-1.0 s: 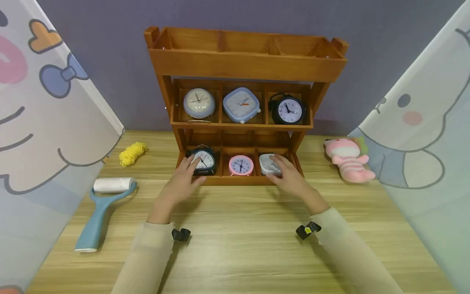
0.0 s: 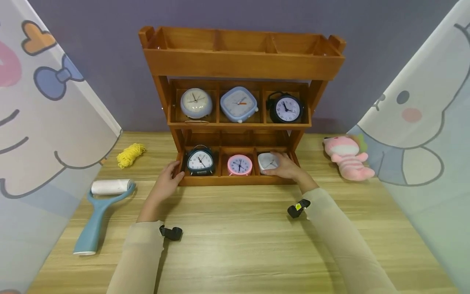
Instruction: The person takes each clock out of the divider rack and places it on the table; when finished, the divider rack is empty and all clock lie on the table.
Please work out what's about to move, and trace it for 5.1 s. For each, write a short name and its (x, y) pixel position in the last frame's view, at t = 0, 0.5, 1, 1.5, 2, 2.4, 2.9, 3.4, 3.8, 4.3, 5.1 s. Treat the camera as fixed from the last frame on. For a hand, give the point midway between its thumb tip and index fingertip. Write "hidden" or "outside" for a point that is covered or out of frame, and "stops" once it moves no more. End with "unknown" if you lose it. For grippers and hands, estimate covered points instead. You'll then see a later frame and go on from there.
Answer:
small white square clock: (268, 163) (269, 162) (275, 159) (303, 159) (316, 157) (313, 158) stops
right hand: (267, 162) (269, 161) (278, 157) (307, 155) (321, 152) (316, 153) (312, 154) (310, 153) (310, 149) (283, 156) (239, 164)

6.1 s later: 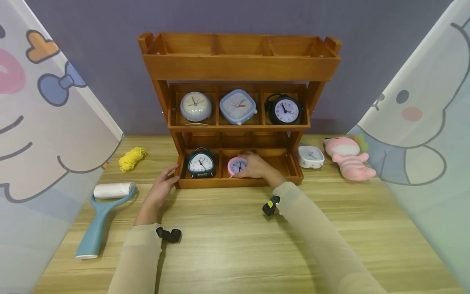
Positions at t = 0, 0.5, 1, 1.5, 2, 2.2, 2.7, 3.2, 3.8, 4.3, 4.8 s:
pink round alarm clock: (239, 167) (240, 164) (262, 161) (306, 165) (325, 178) (321, 182) stops
right hand: (235, 167) (237, 163) (262, 159) (310, 164) (328, 176) (325, 181) (320, 183) (315, 180) (271, 165) (226, 163) (200, 165)

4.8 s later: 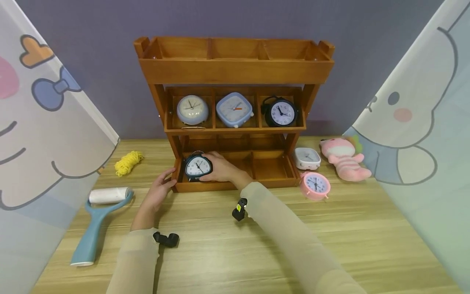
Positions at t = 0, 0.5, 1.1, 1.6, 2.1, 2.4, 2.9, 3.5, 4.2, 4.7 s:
dark green alarm clock: (198, 167) (195, 168) (196, 167) (201, 162) (236, 165) (262, 177) (287, 196) (294, 203) stops
right hand: (197, 168) (191, 168) (190, 168) (196, 162) (233, 164) (259, 177) (287, 196) (294, 206) (299, 197) (292, 158)

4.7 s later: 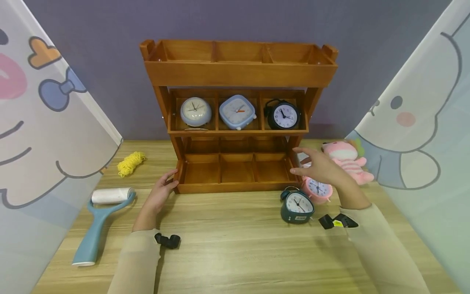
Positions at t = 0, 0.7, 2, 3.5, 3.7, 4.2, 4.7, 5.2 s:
black twin-bell alarm clock: (284, 116) (284, 116) (280, 114) (291, 142) (287, 155) (270, 180) (262, 197) (261, 204)
right hand: (294, 161) (289, 125) (281, 110) (290, 139) (286, 153) (268, 181) (258, 199) (258, 209)

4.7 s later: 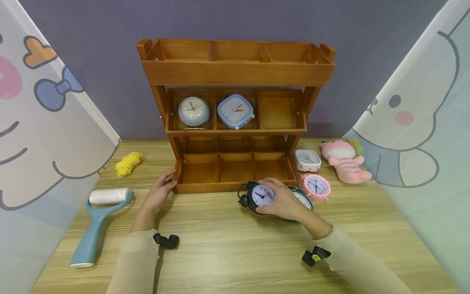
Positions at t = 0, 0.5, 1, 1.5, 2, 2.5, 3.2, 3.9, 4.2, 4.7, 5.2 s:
black twin-bell alarm clock: (261, 197) (260, 204) (261, 204) (267, 204) stops
light blue square clock: (236, 111) (236, 111) (236, 111) (236, 111) (236, 111) (234, 111) (233, 111) (234, 109) (237, 107) (238, 121) (238, 158)
right hand: (257, 198) (256, 208) (257, 207) (254, 192) (240, 155) (232, 120) (230, 109) (234, 107) (236, 105) (238, 123) (239, 160)

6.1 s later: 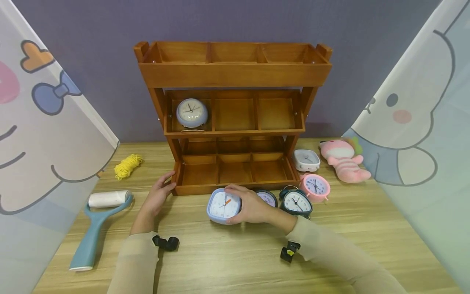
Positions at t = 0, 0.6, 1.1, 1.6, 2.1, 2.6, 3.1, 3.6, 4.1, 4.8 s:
right hand: (223, 209) (225, 210) (225, 209) (219, 195) (200, 138) (187, 118) (183, 109) (181, 108) stops

